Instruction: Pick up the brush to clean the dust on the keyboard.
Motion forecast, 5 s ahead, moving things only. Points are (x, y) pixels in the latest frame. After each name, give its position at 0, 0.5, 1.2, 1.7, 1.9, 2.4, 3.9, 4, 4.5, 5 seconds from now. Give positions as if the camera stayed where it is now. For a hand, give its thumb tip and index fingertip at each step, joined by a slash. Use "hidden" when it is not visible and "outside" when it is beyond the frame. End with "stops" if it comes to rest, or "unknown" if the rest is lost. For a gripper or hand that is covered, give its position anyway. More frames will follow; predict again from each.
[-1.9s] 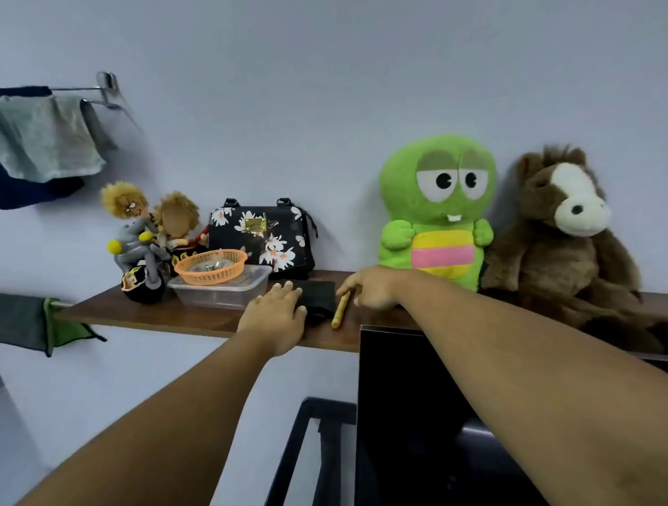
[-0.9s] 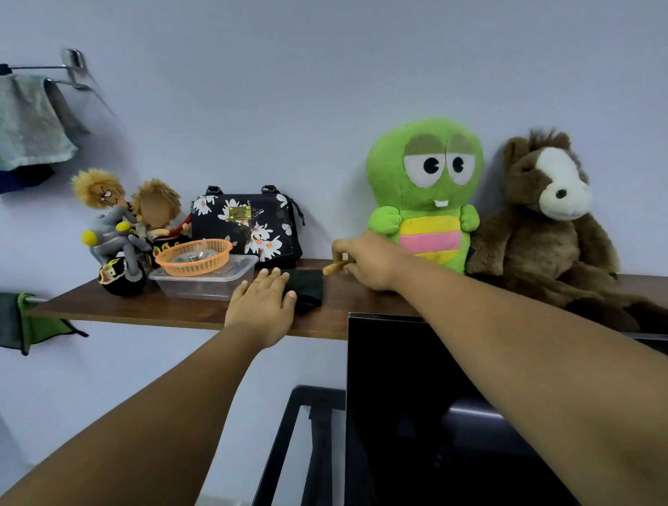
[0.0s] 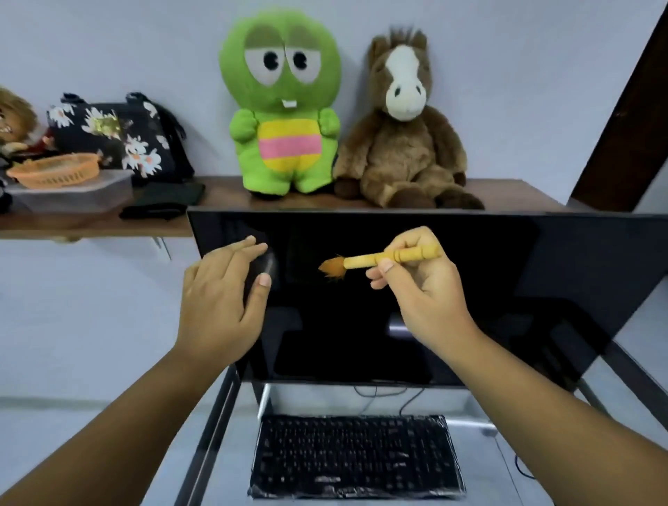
small brush with yellow wooden handle: (380, 259) (385, 435) (300, 422) (305, 426) (322, 429) (352, 432) (426, 442) (449, 443) (452, 450) (361, 437)
left hand: (261, 276)/(263, 248) (262, 422)/(255, 401) (260, 447)/(242, 418) (260, 451)/(243, 419) (261, 446)/(244, 419) (294, 454)/(284, 418) (358, 463)/(343, 427) (357, 464)/(343, 426) (355, 465)/(339, 429) (303, 457)/(289, 422)
right hand: (384, 259)/(388, 260) (385, 429)/(390, 431) (298, 428)/(298, 425) (304, 432)/(305, 429) (320, 435)/(320, 430) (353, 439)/(351, 432) (433, 452)/(429, 445) (447, 452)/(444, 444) (450, 460)/(447, 452) (359, 442)/(362, 439)

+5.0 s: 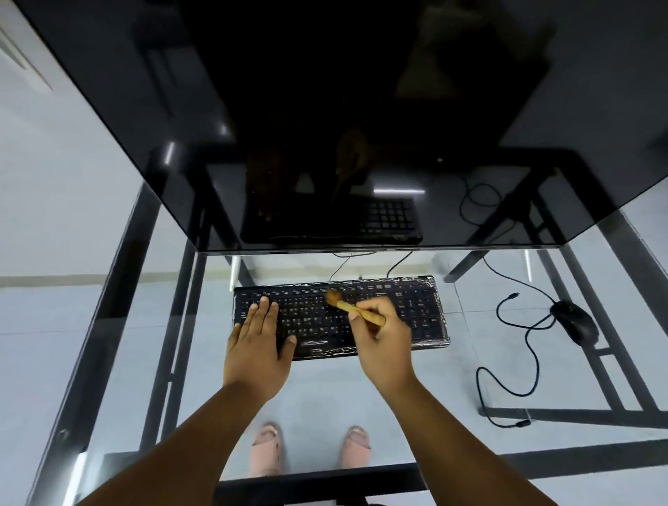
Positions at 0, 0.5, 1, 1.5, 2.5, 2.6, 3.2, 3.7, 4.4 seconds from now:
small brush with yellow wooden handle: (355, 310) (275, 303) (265, 330) (275, 349) (369, 349) (377, 354) (398, 353) (446, 344) (447, 306)
left hand: (291, 330)/(270, 297) (254, 376)/(209, 313) (250, 380)/(208, 316) (253, 379)/(209, 316) (292, 368)/(272, 316) (299, 370)/(279, 318) (303, 365)/(278, 318) (331, 360)/(306, 314) (351, 352)/(326, 307)
right hand: (353, 314)/(357, 311) (281, 304)/(284, 311) (274, 330)/(280, 335) (284, 349)/(291, 355) (372, 348)/(378, 355) (379, 354)/(384, 361) (397, 357)/(401, 361) (445, 347)/(450, 351) (443, 310)/(446, 315)

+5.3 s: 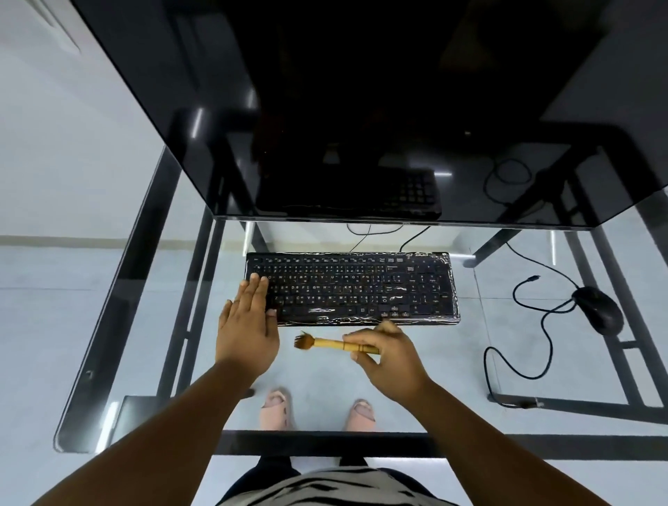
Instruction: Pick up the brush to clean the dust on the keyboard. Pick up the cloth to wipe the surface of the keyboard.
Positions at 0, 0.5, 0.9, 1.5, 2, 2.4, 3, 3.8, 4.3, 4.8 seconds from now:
dark folded cloth: hidden hidden hidden outside outside outside outside outside (307, 250) (325, 266)
left hand: (269, 308)/(263, 277) (282, 316)/(280, 285) (270, 291)/(259, 258) (122, 131)/(91, 68) outside outside outside (70, 76)/(45, 5) (218, 255)/(210, 227) (254, 287)/(250, 258)
right hand: (354, 355)/(345, 335) (348, 356)/(337, 347) (341, 323)/(339, 301) (240, 127)/(227, 74) outside outside outside outside (323, 254)/(306, 223) (323, 274)/(323, 254)

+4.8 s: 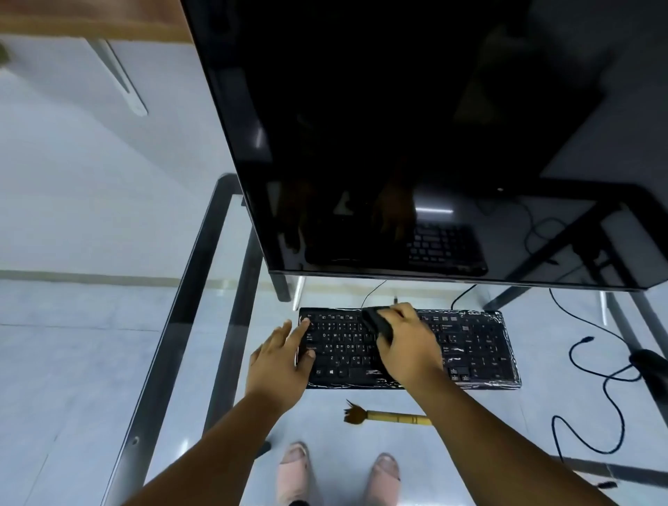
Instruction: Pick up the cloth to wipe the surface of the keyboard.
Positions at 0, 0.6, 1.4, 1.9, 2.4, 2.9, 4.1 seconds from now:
dark folded cloth: (378, 323) (365, 310) (363, 310) (369, 313) (327, 315) (335, 315) (421, 316)
left hand: (310, 347)/(304, 316) (307, 347)/(299, 313) (303, 345)/(299, 311) (303, 345)/(299, 311) (318, 372)/(292, 317) (320, 364)/(300, 314) (373, 374)/(333, 302)
right hand: (379, 334)/(377, 312) (367, 314)/(365, 302) (367, 313)/(363, 302) (377, 320)/(363, 304) (336, 323)/(318, 306) (342, 324)/(325, 305) (433, 326)/(421, 306)

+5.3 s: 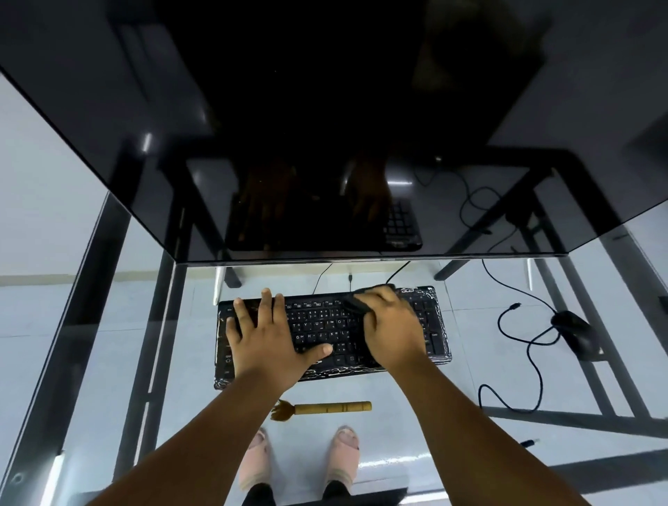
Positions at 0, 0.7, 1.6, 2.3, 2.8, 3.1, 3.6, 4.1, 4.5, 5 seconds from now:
dark folded cloth: (361, 305) (420, 297) (404, 296) (409, 293) (355, 302) (387, 291) (372, 291) (357, 294) (344, 329) (340, 330)
left hand: (331, 341)/(274, 290) (365, 363)/(317, 289) (362, 360)/(317, 287) (352, 359)/(306, 286) (341, 366)/(301, 285) (340, 364)/(293, 288) (330, 364)/(294, 286) (325, 365)/(294, 287) (313, 321)/(300, 295) (326, 328)/(316, 334)
right hand: (373, 312)/(356, 293) (434, 305)/(421, 288) (416, 304)/(399, 287) (397, 292)/(415, 289) (359, 305)/(348, 294) (395, 298)/(389, 291) (378, 298)/(372, 289) (367, 299)/(354, 285) (354, 346)/(347, 327) (344, 346)/(345, 327)

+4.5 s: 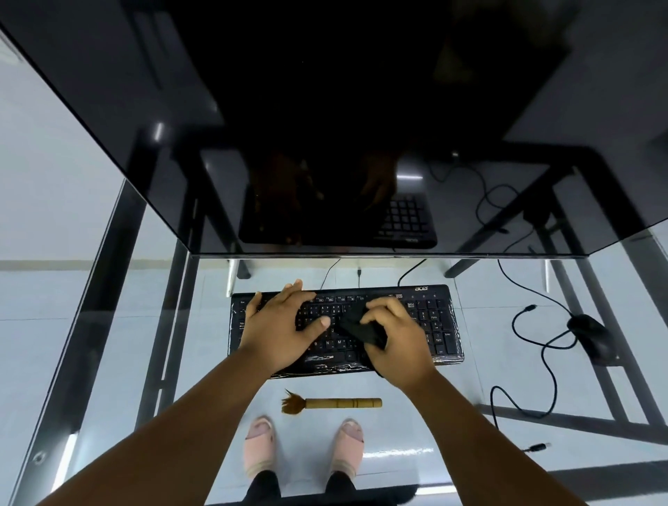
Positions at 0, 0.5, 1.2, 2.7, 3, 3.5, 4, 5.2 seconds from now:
dark folded cloth: (360, 324) (356, 325) (329, 325) (235, 317) (235, 320) (231, 314) (232, 315) (228, 327)
left hand: (329, 316)/(316, 289) (342, 323)/(332, 329) (274, 320)/(287, 311) (203, 302)/(238, 284) stops
right hand: (369, 342)/(362, 323) (360, 342)/(362, 323) (336, 341)/(334, 318) (242, 332)/(231, 306) (243, 334)/(231, 315) (237, 323)/(229, 306) (240, 323)/(232, 307) (240, 339)/(222, 324)

